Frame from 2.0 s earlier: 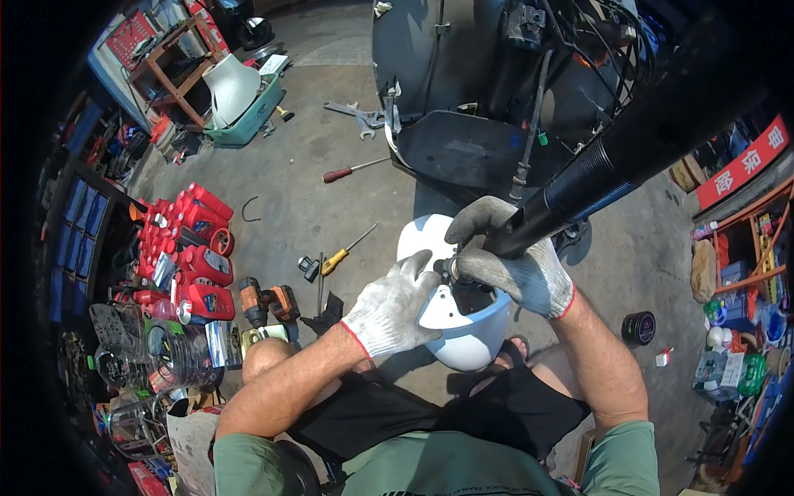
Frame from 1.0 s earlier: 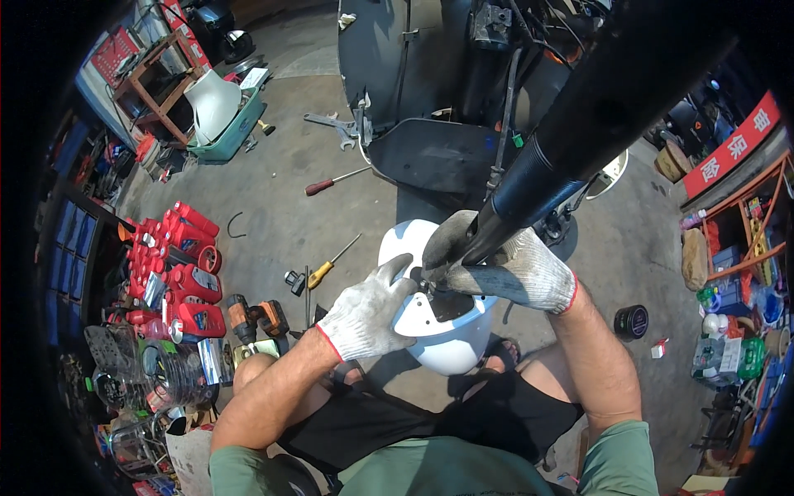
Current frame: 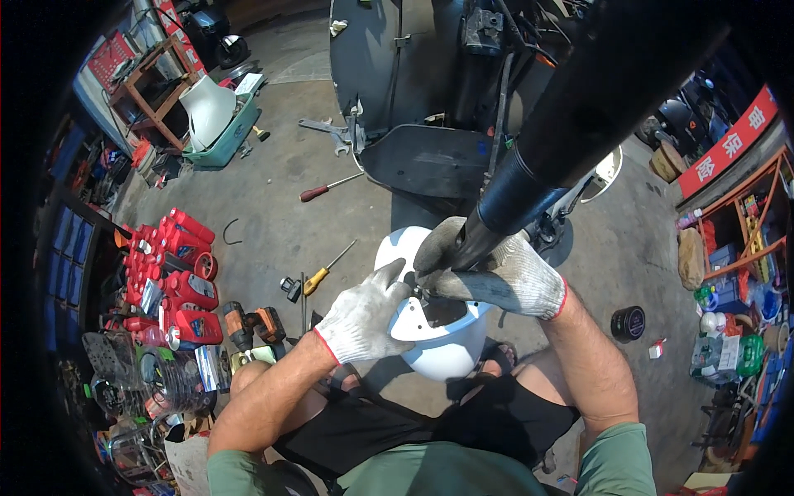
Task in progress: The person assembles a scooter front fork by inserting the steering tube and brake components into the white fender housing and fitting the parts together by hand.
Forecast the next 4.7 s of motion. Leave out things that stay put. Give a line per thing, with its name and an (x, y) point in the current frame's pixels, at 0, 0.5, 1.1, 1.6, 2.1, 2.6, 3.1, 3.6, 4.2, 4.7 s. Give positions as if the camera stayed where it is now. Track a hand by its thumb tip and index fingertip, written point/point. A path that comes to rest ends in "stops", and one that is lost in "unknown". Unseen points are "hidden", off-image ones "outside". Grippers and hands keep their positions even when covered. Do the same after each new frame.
black steering fork tube: (527, 176) (551, 181) (546, 186) (559, 191) (550, 174) (542, 177) (510, 199) (522, 198) (516, 204) (518, 171)
white scooter front fender: (435, 319) (434, 319) (434, 317) (434, 320) (432, 323) (418, 328) (409, 319) (417, 307) (406, 309) (381, 328)
left hand: (406, 343)/(402, 291) (406, 343)/(403, 290) (408, 341)/(405, 289) (410, 341)/(406, 290) (410, 341)/(406, 287) (410, 346)/(407, 281) (160, 327)/(158, 314) (281, 419)/(272, 415) (279, 419)/(272, 420) (198, 375)/(191, 365)
right hand: (431, 292)/(420, 261) (436, 297)/(420, 262) (439, 299)/(421, 261) (439, 298)/(424, 259) (443, 294)/(427, 245) (443, 278)/(432, 255) (489, 221)/(472, 205) (505, 212)/(488, 202) (496, 223)/(479, 210) (440, 257)/(431, 242)

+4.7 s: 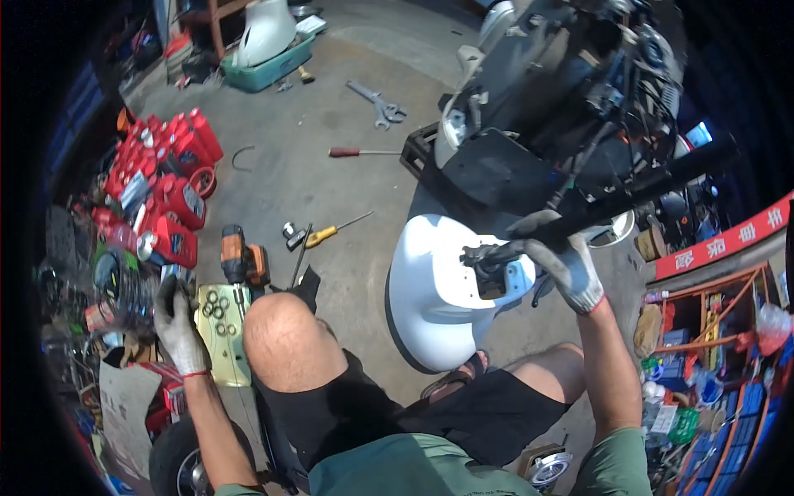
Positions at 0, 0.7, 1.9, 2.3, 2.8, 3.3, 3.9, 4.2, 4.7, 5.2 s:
black steering fork tube: (608, 205) (546, 153) (579, 167) (608, 190) (620, 194) (612, 197) stops
white scooter front fender: (447, 291) (503, 307) (479, 300) (458, 299) (437, 292) (436, 291) (432, 289) stops
left hand: (178, 292)/(172, 277) (530, 191)/(524, 180) (523, 232)/(535, 207) (544, 225)/(547, 202) (549, 226)/(556, 206) stops
right hand: (527, 244)/(522, 230) (529, 228)/(512, 210) (546, 214)/(532, 214) (500, 287)/(501, 277) (484, 272)/(476, 254) stops

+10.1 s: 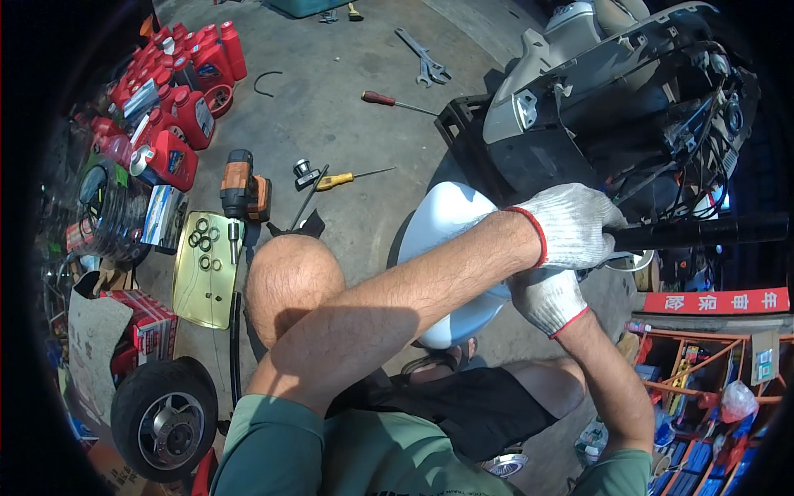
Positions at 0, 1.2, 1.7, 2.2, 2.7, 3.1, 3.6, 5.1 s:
black steering fork tube: (660, 236) (644, 219) (614, 227) (588, 234) (624, 236) (634, 235) (683, 215) (654, 174)
white scooter front fender: (453, 268) (503, 290) (468, 273) (444, 261) (469, 261) (486, 262) (590, 316) (577, 327)
left hand: (607, 242)/(612, 226) (576, 140)/(577, 117) (182, 277)/(179, 275) (218, 303)/(220, 291) (218, 296)/(215, 292) (192, 297)/(192, 296) (253, 146)/(263, 118) (537, 176)/(545, 171)
right hand: (510, 265)/(508, 236) (689, 201)/(678, 174) unknown

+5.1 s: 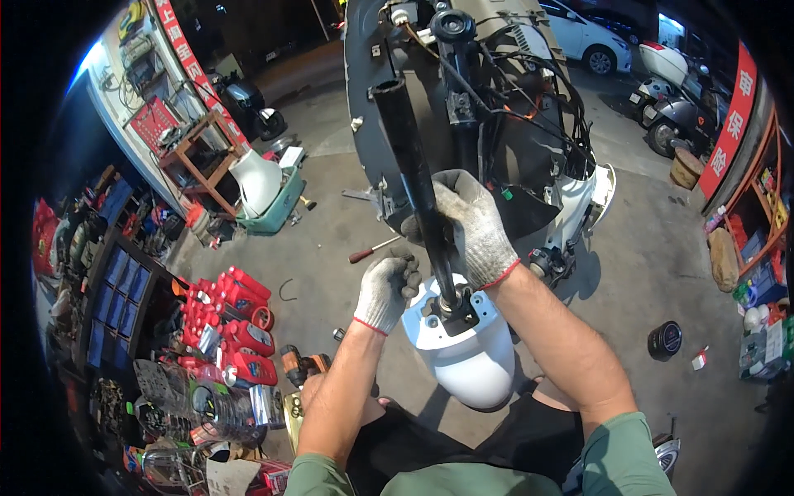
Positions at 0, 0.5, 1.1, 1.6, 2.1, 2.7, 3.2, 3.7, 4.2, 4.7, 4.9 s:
black steering fork tube: (419, 192) (442, 194) (471, 183) (468, 186) (472, 186) (499, 168) (504, 169) (515, 172) stops
white scooter front fender: (462, 345) (456, 339) (458, 339) (457, 336) (457, 336) (454, 341) (449, 342) stops
left hand: (401, 261)/(408, 250) (450, 305)/(447, 279) (453, 301)/(453, 278) (449, 306)/(447, 279) (451, 309)/(446, 280) (456, 306)/(447, 279) (452, 304)/(448, 282) (449, 293)/(452, 277) (450, 297)/(452, 279) stops
right hand: (433, 183)/(430, 187) (448, 184)/(445, 185) (487, 275)/(484, 267) (488, 282)/(487, 272) (490, 290)/(491, 281) (490, 299)/(486, 286) (492, 300)/(484, 292) (493, 297)/(478, 290) stops

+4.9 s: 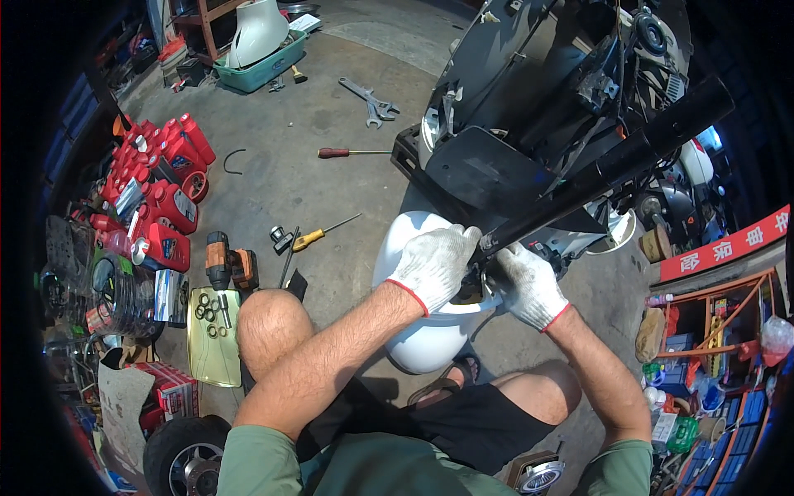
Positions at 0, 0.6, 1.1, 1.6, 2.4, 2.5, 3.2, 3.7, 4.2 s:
black steering fork tube: (595, 176) (598, 174) (599, 175) (598, 175) (597, 174) (597, 174) (594, 169) (595, 169) (562, 161)

